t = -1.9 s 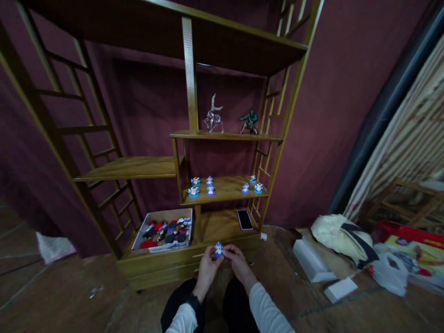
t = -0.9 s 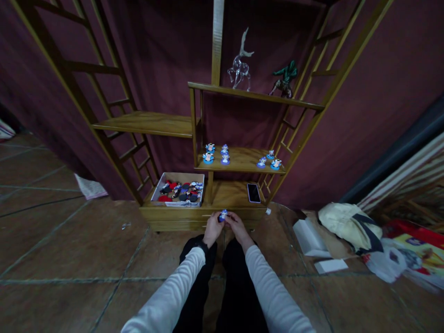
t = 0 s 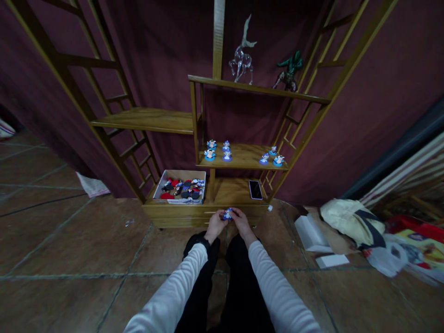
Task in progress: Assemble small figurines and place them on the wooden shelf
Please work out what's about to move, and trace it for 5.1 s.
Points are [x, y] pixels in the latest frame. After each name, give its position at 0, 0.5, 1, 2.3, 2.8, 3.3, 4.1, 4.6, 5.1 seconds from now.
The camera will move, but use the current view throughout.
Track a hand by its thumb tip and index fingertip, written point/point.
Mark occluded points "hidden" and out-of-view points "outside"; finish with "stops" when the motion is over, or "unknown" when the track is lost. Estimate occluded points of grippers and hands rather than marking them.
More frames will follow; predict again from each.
purple and white figurine on a round base: [227, 214] [227, 213] [227, 214] [253, 145] [259, 144] [263, 148] stops
left hand: [230, 222]/[228, 214] [230, 222]/[228, 214] [231, 221]/[227, 214] [255, 151]/[250, 145] [260, 150]/[257, 145] [264, 155]/[261, 148] [263, 153]/[262, 147] [263, 153]/[262, 146] [262, 152]/[261, 144]
right hand: [230, 213]/[230, 209] [231, 213]/[230, 210] [231, 213]/[231, 209] [242, 209]/[239, 209] [238, 212]/[236, 212] stops

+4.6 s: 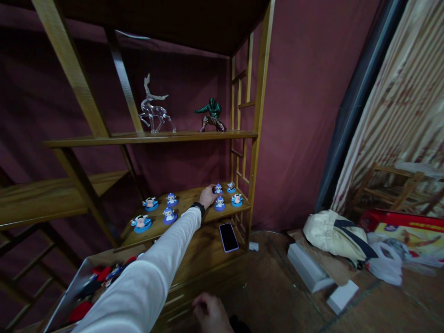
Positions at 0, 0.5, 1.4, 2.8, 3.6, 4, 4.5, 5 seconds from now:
left hand: [220, 196]/[219, 188] [218, 196]/[216, 185] [77, 314]/[72, 312] [44, 305]/[34, 304] [44, 303]/[34, 300] [44, 302]/[36, 300] [40, 304]/[30, 302] [37, 305]/[27, 304]
right hand: [199, 310]/[193, 307] [200, 310]/[194, 308] [188, 326]/[186, 324] [138, 256]/[136, 255] [139, 263]/[140, 260] [121, 264]/[120, 266] [123, 270]/[127, 265] [117, 280]/[115, 278]

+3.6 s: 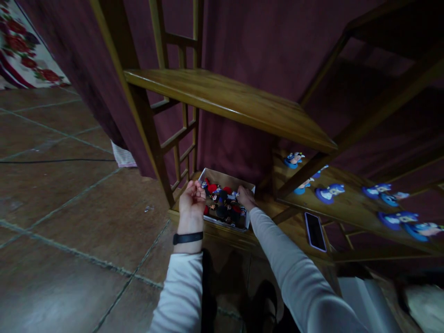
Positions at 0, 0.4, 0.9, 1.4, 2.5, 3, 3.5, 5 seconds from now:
small white and purple figurine: hidden [234, 192] [229, 191] hidden [231, 193] [250, 225] hidden [289, 299]
round purple figurine base: hidden hidden hidden [223, 195] [225, 193] [223, 196] [270, 269] [284, 299]
left hand: [197, 188]/[192, 182] [197, 188]/[193, 182] [195, 187]/[190, 181] [193, 186]/[189, 181] [221, 192]/[222, 190] [227, 200]/[225, 193] [267, 272]/[266, 264] [288, 304]/[284, 296]
right hand: [239, 196]/[238, 193] [232, 189]/[230, 190] [229, 193]/[229, 191] [224, 198]/[221, 195] [225, 196]/[223, 193] [244, 220]/[245, 219] unknown

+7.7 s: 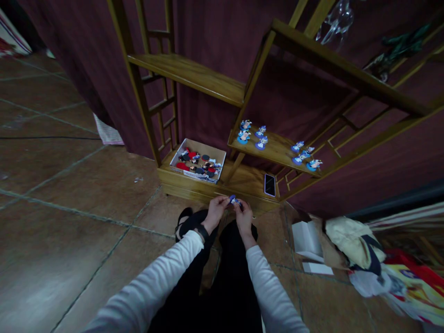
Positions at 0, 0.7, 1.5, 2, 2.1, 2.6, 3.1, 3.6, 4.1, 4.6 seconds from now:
round purple figurine base: [232, 199] [235, 201] [238, 207] [236, 205] stops
left hand: [231, 200]/[232, 200] [234, 203]/[234, 204] [237, 204]/[236, 203] [237, 208]/[233, 203] [238, 209]/[234, 204] [237, 206]/[232, 203] [236, 204]/[233, 201] stops

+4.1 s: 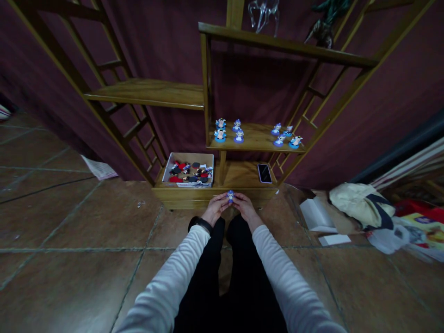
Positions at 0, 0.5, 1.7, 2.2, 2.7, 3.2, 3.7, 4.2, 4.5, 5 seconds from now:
left hand: [230, 199]/[229, 194] [230, 199]/[228, 194] [231, 200]/[229, 197] [230, 200]/[228, 197] [233, 202]/[231, 195] [233, 203]/[233, 194] [232, 205]/[232, 197] [227, 207]/[233, 196] [228, 208]/[233, 196] [232, 202]/[231, 195]

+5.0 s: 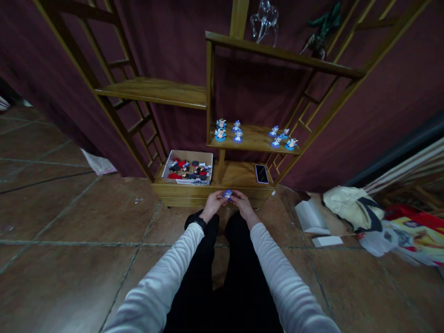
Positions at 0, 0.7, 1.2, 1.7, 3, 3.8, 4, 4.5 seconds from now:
small white and purple figurine: [228, 193] [228, 193] [229, 192] [230, 192] [233, 194] [237, 196] stops

